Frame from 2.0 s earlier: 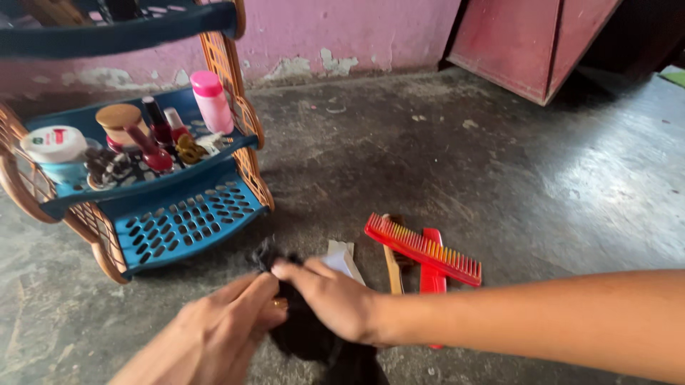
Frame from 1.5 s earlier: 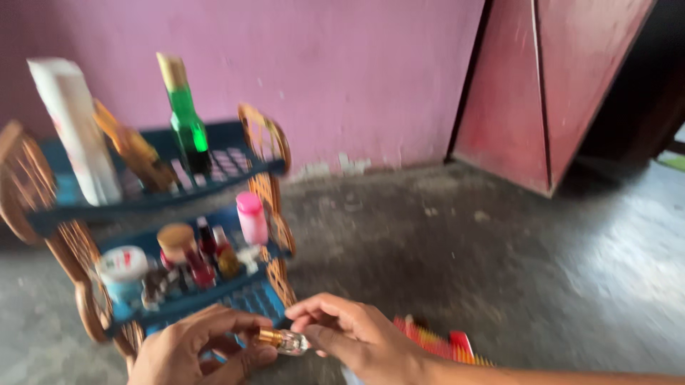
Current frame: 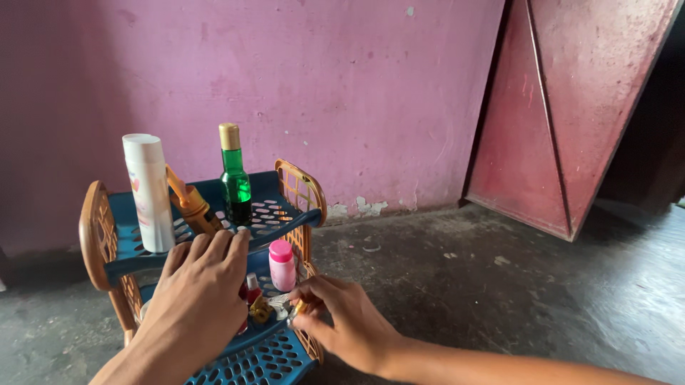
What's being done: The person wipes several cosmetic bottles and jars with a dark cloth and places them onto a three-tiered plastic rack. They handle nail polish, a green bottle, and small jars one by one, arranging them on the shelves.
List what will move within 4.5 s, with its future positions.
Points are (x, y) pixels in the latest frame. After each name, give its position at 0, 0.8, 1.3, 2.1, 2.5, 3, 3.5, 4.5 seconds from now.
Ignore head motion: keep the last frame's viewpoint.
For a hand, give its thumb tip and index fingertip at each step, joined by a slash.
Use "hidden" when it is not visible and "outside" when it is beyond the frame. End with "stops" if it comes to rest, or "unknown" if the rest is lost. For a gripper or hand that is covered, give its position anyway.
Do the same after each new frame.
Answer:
small clear bottle with gold cap: (294, 311) (247, 330) (242, 328) (242, 328) (242, 328) (261, 316) (263, 314) (251, 307)
left hand: (233, 294)/(242, 225) (226, 290)/(235, 226) (157, 351)/(176, 277) (167, 369)/(182, 335) (211, 341)/(208, 339) (191, 334)/(205, 321) (214, 319)/(228, 299) (218, 317)/(233, 284)
right hand: (291, 321)/(294, 299) (247, 329)/(249, 317) (243, 324)/(235, 311) (235, 329)/(227, 313) (243, 332)/(235, 316) (263, 308)/(253, 303) (267, 301)/(253, 298) (246, 307)/(248, 295)

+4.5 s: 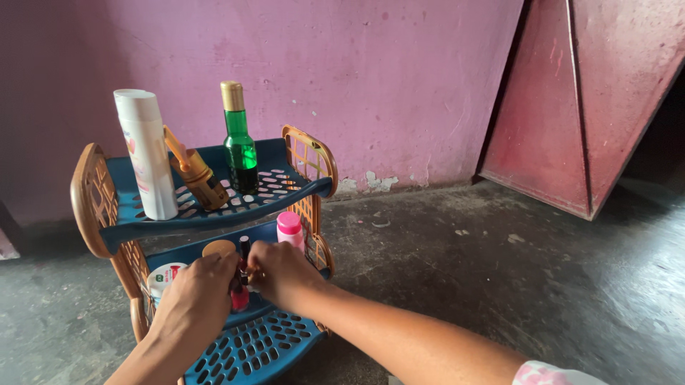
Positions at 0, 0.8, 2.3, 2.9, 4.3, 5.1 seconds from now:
dark red nail polish with tall red cap: (239, 294) (242, 278) stops
left hand: (221, 286)/(236, 254) (216, 292)/(224, 269) outside outside outside outside
right hand: (249, 278)/(251, 266) (271, 278)/(257, 267) outside outside outside outside

